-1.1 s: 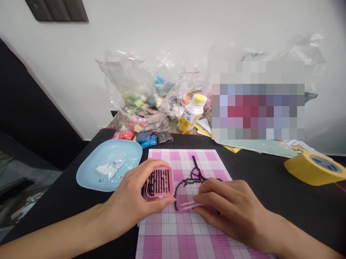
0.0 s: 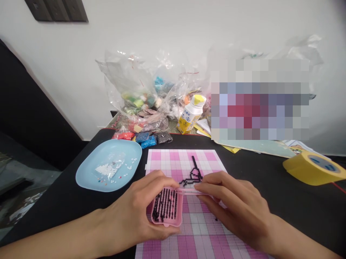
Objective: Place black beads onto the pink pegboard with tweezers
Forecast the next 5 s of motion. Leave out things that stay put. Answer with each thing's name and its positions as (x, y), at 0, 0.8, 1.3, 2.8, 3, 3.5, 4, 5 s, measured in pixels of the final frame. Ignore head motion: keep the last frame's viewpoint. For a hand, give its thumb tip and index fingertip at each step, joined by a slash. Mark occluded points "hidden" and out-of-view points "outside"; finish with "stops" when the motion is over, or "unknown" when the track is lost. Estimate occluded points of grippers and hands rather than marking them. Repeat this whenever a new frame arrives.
small pink bead tray: (167, 206) (166, 206) (165, 201) (162, 188) (162, 188) (161, 188) (166, 202) (164, 191)
pink tweezers: (194, 192) (194, 192) (195, 193) (198, 208) (198, 207) (199, 207) (196, 194) (198, 192)
left hand: (172, 225)/(181, 191) (171, 224)/(181, 192) (170, 217)/(178, 188) (168, 198)/(173, 176) (168, 199)/(173, 177) (167, 198)/(174, 177) (172, 219)/(181, 191) (172, 205)/(177, 181)
right hand: (205, 192)/(196, 188) (205, 193)/(197, 190) (206, 194)/(199, 191) (199, 210)/(198, 206) (199, 210)/(199, 206) (205, 207)/(202, 202) (207, 195)/(198, 190) (209, 193)/(200, 191)

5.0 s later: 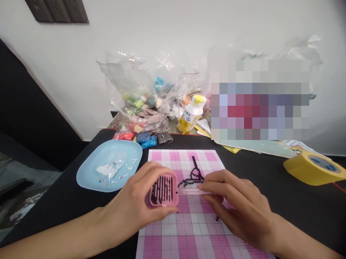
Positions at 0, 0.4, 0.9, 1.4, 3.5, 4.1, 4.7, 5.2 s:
small pink bead tray: (163, 190) (161, 178) (161, 181) (161, 181) (159, 184) (159, 184) (169, 182) (169, 189)
pink tweezers: (197, 191) (198, 208) (196, 208) (196, 208) (205, 200) (203, 184) (204, 181) (195, 180)
left hand: (171, 204)/(176, 180) (170, 187)/(170, 165) (166, 187)/(171, 168) (167, 187)/(173, 171) (148, 228)/(154, 216) (157, 201)/(161, 152) (174, 193)/(174, 149) (180, 208)/(174, 173)
right hand: (208, 192)/(199, 190) (202, 210)/(200, 207) (199, 210)/(197, 208) (199, 210)/(196, 208) (208, 201)/(204, 195) (201, 185)/(200, 183) (205, 182)/(204, 181) (198, 182)/(195, 179)

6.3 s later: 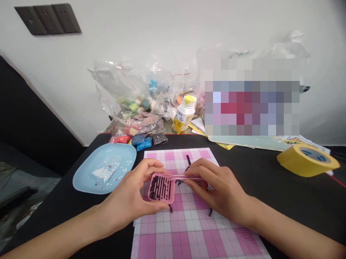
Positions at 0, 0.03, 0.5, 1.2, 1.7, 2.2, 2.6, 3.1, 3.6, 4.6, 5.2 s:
small pink bead tray: (161, 189) (161, 189) (161, 189) (157, 183) stops
pink tweezers: (186, 178) (186, 178) (186, 179) (195, 194) (195, 199) (192, 199) (191, 201) (193, 205) (193, 206) (192, 205) (190, 204)
left hand: (171, 205)/(164, 171) (171, 205)/(164, 171) (171, 206)/(164, 171) (165, 194)/(163, 162) (165, 195)/(164, 161) (164, 195)/(165, 161) (165, 196)/(164, 160) (166, 197)/(163, 159) (166, 197)/(163, 158) (165, 198)/(162, 158) (162, 198)/(162, 158)
right hand: (188, 179)/(186, 178) (188, 179)/(186, 178) (187, 180)/(186, 179) (196, 195)/(194, 193) (193, 200)/(195, 199) (190, 201)/(192, 200) (190, 204)/(191, 202) (191, 207)/(190, 205) stops

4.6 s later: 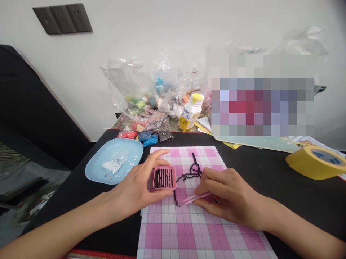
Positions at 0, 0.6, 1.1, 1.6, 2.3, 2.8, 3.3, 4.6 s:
small pink bead tray: (164, 178) (163, 178) (163, 178) (167, 184) (168, 189) (168, 188) (165, 179) (169, 190)
pink tweezers: (198, 197) (195, 197) (194, 196) (194, 181) (194, 180) (195, 181) (199, 187) (195, 180)
left hand: (171, 190)/(169, 153) (168, 190)/(169, 152) (168, 190)/(169, 153) (170, 199)/(174, 157) (172, 206)/(175, 158) (173, 207)/(175, 156) (171, 193)/(172, 151) (173, 210)/(176, 156)
right hand: (196, 199)/(195, 197) (197, 199)/(195, 197) (197, 200)/(194, 197) (200, 183)/(195, 180) (199, 182)/(192, 177) (201, 183)/(195, 180) (200, 187)/(201, 186) (199, 182)/(194, 179)

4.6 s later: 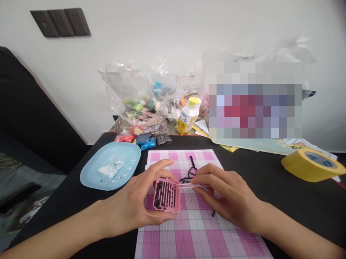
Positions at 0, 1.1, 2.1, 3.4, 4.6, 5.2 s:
small pink bead tray: (167, 196) (167, 197) (163, 186) (161, 181) stops
pink tweezers: (193, 186) (193, 188) (195, 191) (193, 188) (195, 206) (194, 205)
left hand: (172, 218)/(174, 161) (171, 218)/(176, 164) (169, 200)/(169, 156) (168, 193)/(166, 154) (167, 188)/(165, 152) (167, 189)/(165, 153)
right hand: (198, 187)/(192, 184) (198, 189)/(192, 186) (199, 192)/(197, 190) (201, 189)/(196, 187) (195, 207)/(196, 205) (196, 208)/(196, 204)

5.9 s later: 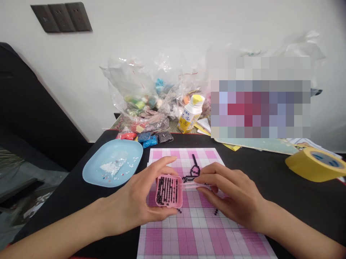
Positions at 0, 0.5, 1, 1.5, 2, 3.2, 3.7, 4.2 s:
small pink bead tray: (169, 191) (170, 193) (164, 177) (164, 179) (165, 180) (169, 189) (169, 190) (170, 192)
pink tweezers: (196, 186) (193, 187) (198, 203) (197, 206) (197, 206) (194, 187) stops
left hand: (175, 213)/(176, 158) (174, 214)/(178, 160) (170, 187)/(167, 150) (171, 190)/(168, 150) (171, 192)/(170, 151) (172, 206)/(176, 158) (172, 208)/(176, 159) (175, 210)/(182, 164)
right hand: (202, 186)/(196, 183) (200, 189)/(194, 186) (201, 203)/(199, 201) (199, 207)/(199, 205) (199, 208)/(198, 204) (202, 188)/(194, 185) (201, 191)/(192, 186) (200, 191)/(193, 187)

